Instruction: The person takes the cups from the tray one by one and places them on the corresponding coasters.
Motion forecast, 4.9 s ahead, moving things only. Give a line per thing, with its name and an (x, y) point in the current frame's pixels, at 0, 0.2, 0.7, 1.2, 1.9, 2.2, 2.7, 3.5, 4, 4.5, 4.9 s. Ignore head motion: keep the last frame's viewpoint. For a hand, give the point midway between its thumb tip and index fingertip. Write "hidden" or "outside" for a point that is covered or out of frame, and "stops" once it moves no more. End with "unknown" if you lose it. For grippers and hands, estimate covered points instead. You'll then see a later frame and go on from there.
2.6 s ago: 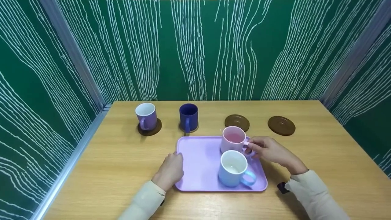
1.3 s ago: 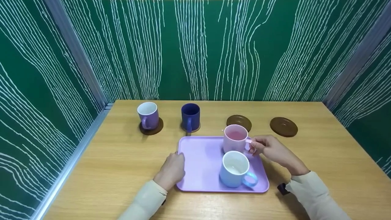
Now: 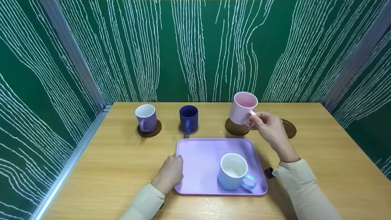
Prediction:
pink mug: (243, 108) (244, 107) (241, 113) (241, 116) stops
right hand: (257, 117) (256, 116) (251, 122) (250, 123) (250, 125) (248, 125) (248, 125) (254, 120) (264, 114) (263, 132) (263, 152)

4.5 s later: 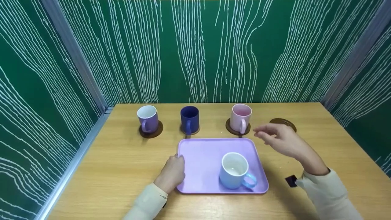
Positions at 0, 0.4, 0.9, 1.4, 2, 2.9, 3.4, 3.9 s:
light blue mug: (234, 170) (234, 170) (234, 170) (234, 170) (233, 170) (233, 170) (233, 160) (247, 140)
right hand: (263, 131) (263, 151) (257, 173) (255, 178) (257, 180) (257, 179) (256, 168) (269, 150)

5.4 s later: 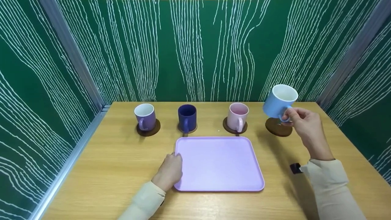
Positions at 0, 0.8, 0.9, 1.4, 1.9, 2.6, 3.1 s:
light blue mug: (280, 102) (284, 111) (284, 112) (284, 117) stops
right hand: (294, 109) (295, 116) (295, 117) (294, 122) stops

